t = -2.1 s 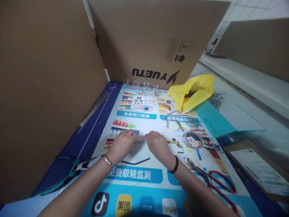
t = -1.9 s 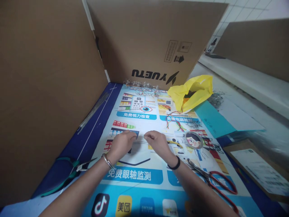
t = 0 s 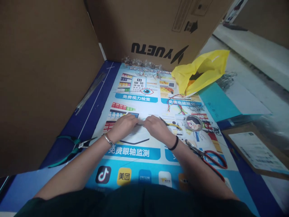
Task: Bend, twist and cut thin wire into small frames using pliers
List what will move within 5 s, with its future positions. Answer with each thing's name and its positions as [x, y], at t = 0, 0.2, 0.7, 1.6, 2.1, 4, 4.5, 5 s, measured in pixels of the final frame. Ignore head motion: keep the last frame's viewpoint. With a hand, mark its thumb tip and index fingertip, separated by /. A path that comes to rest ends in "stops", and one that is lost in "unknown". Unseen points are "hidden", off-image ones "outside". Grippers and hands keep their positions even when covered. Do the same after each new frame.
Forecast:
left hand: [135, 124]/[136, 127] [135, 125]/[136, 126] [136, 126]/[137, 126] [123, 164]/[127, 164] [125, 167]/[128, 164] [94, 95]/[91, 92] unknown

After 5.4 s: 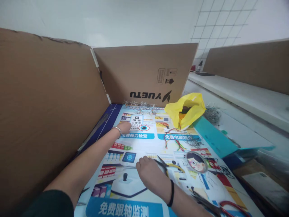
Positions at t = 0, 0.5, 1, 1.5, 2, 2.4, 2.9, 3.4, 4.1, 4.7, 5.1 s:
right hand: [142, 169]/[140, 170] [141, 168]/[140, 170] [141, 168]/[140, 170] [141, 169]/[140, 171] [139, 170]/[139, 172] [139, 170]/[138, 172] [140, 170]/[138, 172] [141, 171]/[138, 171] [141, 170]/[140, 171] [141, 171]/[141, 173] [149, 162]/[149, 164]

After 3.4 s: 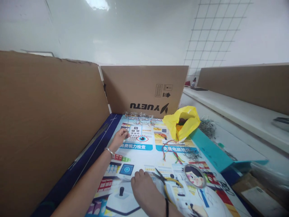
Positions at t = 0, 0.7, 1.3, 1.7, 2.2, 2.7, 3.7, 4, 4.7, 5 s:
thin silver wire strands: [131, 180] [132, 180] [133, 181] [137, 182] stops
thin silver wire: [128, 133] [129, 138] [131, 141] [130, 140] [130, 139] [157, 115] [145, 144] [145, 152] [140, 150] [138, 150]
left hand: [129, 132]/[128, 134] [125, 141]/[128, 142] [125, 142]/[128, 143] [125, 142]/[128, 143] [126, 142]/[128, 143] [126, 142]/[129, 143] [131, 142]/[135, 142] [132, 152]/[133, 154] [126, 152]/[130, 151] [124, 153]/[127, 152]
right hand: [138, 184]/[135, 185] [138, 184]/[137, 184] [138, 185]/[138, 187] [147, 175]/[146, 176] [157, 138]/[158, 134] [157, 128]/[157, 128] [160, 154]/[158, 156] [161, 159]/[157, 160] [153, 156]/[150, 155] [152, 158]/[148, 155]

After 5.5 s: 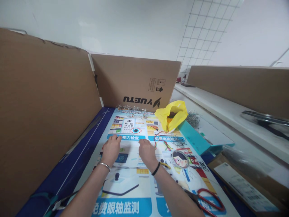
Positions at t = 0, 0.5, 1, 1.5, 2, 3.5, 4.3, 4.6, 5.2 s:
thin silver wire: [131, 140] [130, 140] [131, 144] [134, 146] [135, 145] [136, 146] [136, 146] [136, 146] [135, 142]
thin silver wire: hidden hidden hidden hidden hidden hidden [92, 124] [92, 123] [111, 117]
left hand: [116, 142]/[121, 140] [120, 139]/[123, 138] [126, 139]/[126, 142] [128, 142]/[126, 143] [133, 143]/[131, 143] unknown
right hand: [143, 146]/[139, 144] [141, 146]/[138, 144] [137, 144]/[139, 143] [138, 143]/[140, 143] [139, 143]/[141, 143] [136, 146]/[136, 147] [136, 147]/[136, 147] [136, 147]/[136, 147] [137, 143]/[136, 143]

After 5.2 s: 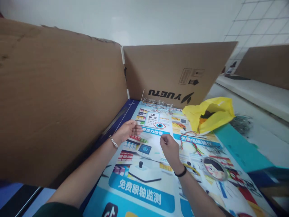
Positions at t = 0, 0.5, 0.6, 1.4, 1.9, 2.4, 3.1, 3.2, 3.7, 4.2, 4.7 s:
thin silver wire: [161, 137] [167, 134] [168, 133] [148, 147] [146, 147] [147, 153] [147, 153] [147, 153] [147, 146] [150, 147] [149, 148]
thin silver wire: [139, 108] [156, 136] [157, 136] [138, 114] [132, 115] [134, 113] [130, 114] [130, 114] [125, 115] [129, 113] [128, 114]
left hand: [137, 122]/[137, 126] [160, 135]/[158, 140] [161, 137]/[160, 142] [145, 124]/[144, 128] [139, 124]/[141, 128] [140, 122]/[140, 126] [135, 121]/[135, 123] [133, 120]/[135, 123] [126, 118]/[125, 120] [127, 115]/[127, 113] [127, 117]/[126, 116]
right hand: [162, 139]/[161, 138] [170, 136]/[166, 136] [171, 135]/[168, 135] [149, 148]/[151, 156] [148, 150]/[147, 157] [150, 153]/[149, 159] [152, 154]/[149, 156] [153, 154]/[149, 155] [151, 149]/[147, 150] [154, 146]/[151, 150] [151, 148]/[150, 152]

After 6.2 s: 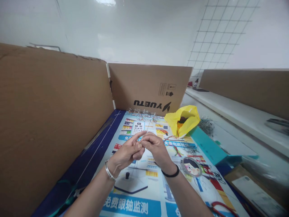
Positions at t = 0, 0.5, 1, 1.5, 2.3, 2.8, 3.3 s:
thin silver wire: [144, 137] [154, 140] [152, 144] [148, 143] [141, 146] [143, 146] [145, 141]
left hand: [143, 143]/[146, 133] [148, 148]/[147, 151] [147, 154]/[147, 157] [145, 155]/[144, 156] [139, 156]/[140, 156] [139, 157]/[141, 159] [134, 150]/[137, 153]
right hand: [142, 141]/[141, 146] [167, 125]/[166, 127] [166, 125]/[167, 126] [157, 128]/[156, 130] [144, 137]/[143, 139] [148, 134]/[147, 135] [159, 128]/[160, 130]

